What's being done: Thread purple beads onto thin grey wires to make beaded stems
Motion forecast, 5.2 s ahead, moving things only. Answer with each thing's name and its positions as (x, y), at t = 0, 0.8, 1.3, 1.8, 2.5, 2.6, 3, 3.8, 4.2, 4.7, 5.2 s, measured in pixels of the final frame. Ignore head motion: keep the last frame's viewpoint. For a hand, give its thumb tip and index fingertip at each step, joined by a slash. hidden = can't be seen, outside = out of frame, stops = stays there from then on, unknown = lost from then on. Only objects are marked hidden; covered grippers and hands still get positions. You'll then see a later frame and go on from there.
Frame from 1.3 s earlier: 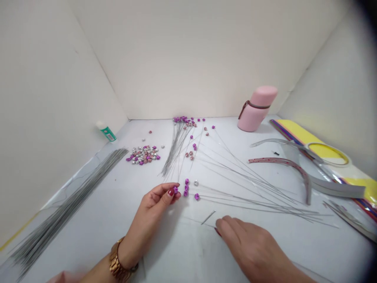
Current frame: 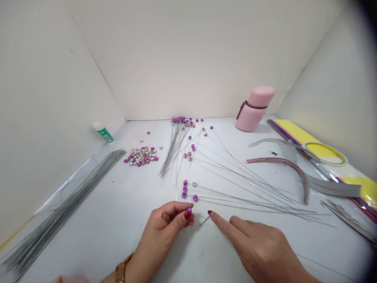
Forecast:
purple bead: (190, 211) (183, 197) hidden hidden hidden hidden hidden hidden hidden hidden hidden
thin grey wire: (247, 233) (246, 206) hidden hidden hidden hidden hidden hidden hidden hidden hidden
small bunch of beaded stems: (243, 200) (243, 200) (229, 209) (228, 168) (218, 165) (218, 165) (220, 159) (227, 139) (233, 122) (248, 110) (221, 120)
left hand: (193, 213)/(196, 210) (180, 200)/(185, 194) (175, 197)/(179, 192) (172, 196)/(177, 190) (176, 196)/(181, 191) (175, 196)/(180, 192) (176, 197)/(181, 193) (176, 198)/(182, 193) (175, 198)/(182, 193) (180, 195)/(185, 189) (203, 174)/(207, 183)
right hand: (236, 231)/(212, 215) (231, 203)/(222, 200) (226, 202)/(227, 209) (223, 167)/(223, 163) (215, 167)/(215, 158) (215, 165)/(216, 158) unknown

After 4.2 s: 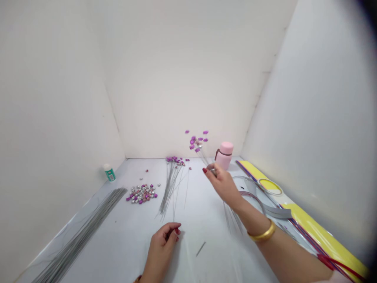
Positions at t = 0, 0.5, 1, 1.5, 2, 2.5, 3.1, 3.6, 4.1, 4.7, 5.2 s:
small bunch of beaded stems: (211, 171) (217, 167) (204, 171) (195, 170) (188, 174) hidden hidden hidden hidden hidden hidden
large bunch of beaded stems: (169, 184) (169, 184) (169, 184) (169, 184) (169, 184) (171, 180) (179, 182) (177, 178) (176, 178) (185, 162) (184, 170)
left hand: (177, 230)/(181, 226) (181, 225)/(184, 221) (196, 206)/(200, 214) (192, 205)/(196, 208) (187, 204)/(191, 207) (173, 197)/(172, 190) (184, 200)/(182, 190) (183, 187)/(179, 185) (177, 188)/(177, 190) (185, 183)/(184, 173) (187, 191)/(189, 182)
right hand: (206, 170)/(207, 174) (212, 171)/(214, 182) (194, 172)/(196, 186) (187, 181)/(187, 192) (185, 186)/(183, 190) unknown

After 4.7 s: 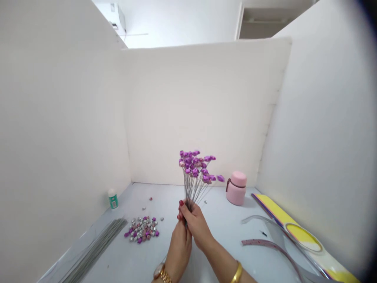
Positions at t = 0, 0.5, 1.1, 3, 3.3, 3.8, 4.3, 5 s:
large bunch of beaded stems: (191, 195) (191, 205) (217, 204) (197, 205) (201, 204) (202, 202) (201, 200) (196, 203)
left hand: (190, 223)/(190, 209) (192, 234)/(195, 221) (182, 220)/(186, 224) (202, 235)/(202, 221) (200, 238)/(203, 226) (198, 235)/(202, 231) (198, 238)/(200, 239) (185, 191)/(187, 184)
right hand: (181, 200)/(182, 208) (183, 207)/(186, 222) (208, 207)/(209, 218) (187, 208)/(193, 223) (189, 208)/(195, 225) (188, 209)/(194, 225) (191, 206)/(191, 213) (194, 207)/(188, 221)

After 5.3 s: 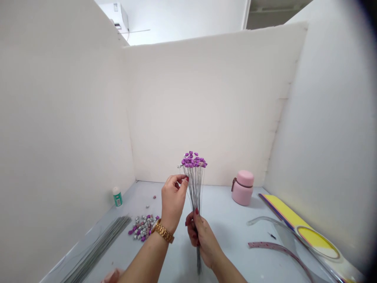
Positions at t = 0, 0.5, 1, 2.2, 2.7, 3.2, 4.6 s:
large bunch of beaded stems: (196, 203) (195, 204) (195, 204) (197, 206) (199, 208) (199, 204) (198, 212)
silver bead: (187, 178) (182, 178) (182, 178) (174, 190) (173, 216) (176, 235) (179, 248)
left hand: (186, 179)/(188, 178) (181, 180)/(182, 177) (180, 185)/(183, 177) (174, 192)/(175, 188) (171, 214)/(175, 211) (172, 235)/(177, 232) (175, 249)/(181, 246)
right hand: (195, 209)/(188, 225) (194, 208)/(189, 224) (193, 209)/(189, 225) (197, 207)/(191, 223) (198, 207)/(193, 221) (198, 214)/(198, 212) (210, 252)/(206, 258)

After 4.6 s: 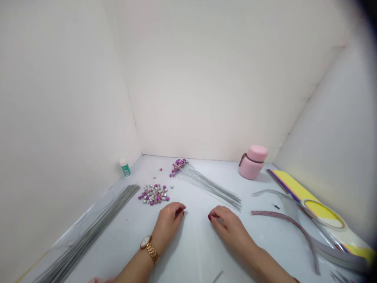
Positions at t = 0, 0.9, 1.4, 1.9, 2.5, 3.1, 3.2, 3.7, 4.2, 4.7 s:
short metal needle: (218, 277) (215, 279) (214, 281) (217, 281) (217, 278) (211, 265) (211, 264) (212, 265) (212, 272) (211, 272)
silver bead: (185, 212) (189, 230) (195, 241) (195, 241) (198, 247) (205, 257) (205, 258) (208, 261) (210, 268) (208, 268)
left hand: (182, 213)/(188, 211) (190, 231)/(190, 226) (194, 237)/(196, 236) (193, 239)/(193, 234) (196, 246)/(199, 241) (204, 255)/(206, 253) (204, 256)/(206, 252) (209, 256)/(211, 266) (212, 265)/(212, 275) (210, 261)/(211, 272)
right hand: (215, 217)/(211, 222) (214, 275)/outside (217, 276)/outside (234, 281)/outside outside (220, 271)/(216, 280) (220, 271)/(213, 277) (224, 277)/(215, 281) (215, 279)/outside (214, 272)/outside

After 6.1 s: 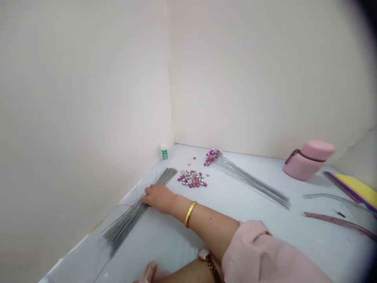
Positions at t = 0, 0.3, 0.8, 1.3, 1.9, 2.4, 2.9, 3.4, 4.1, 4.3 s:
silver bead: hidden hidden hidden hidden (215, 201) (229, 213) (233, 220) (242, 230) (249, 240) (251, 240)
small bundle of grey wires: (143, 204) (141, 205) (140, 203) (174, 191) outside (292, 281) stops
thin grey wire: hidden hidden hidden hidden hidden hidden (310, 262) (327, 266) (333, 282) outside
right hand: (148, 205)/(145, 200) (147, 210)/(144, 204) (144, 206)/(141, 207) (172, 193)/(171, 195) (284, 277)/outside (286, 262)/(271, 246) (277, 248)/(263, 243) (299, 256)/(279, 250) (294, 263)/(262, 245) (295, 265)/(263, 246)

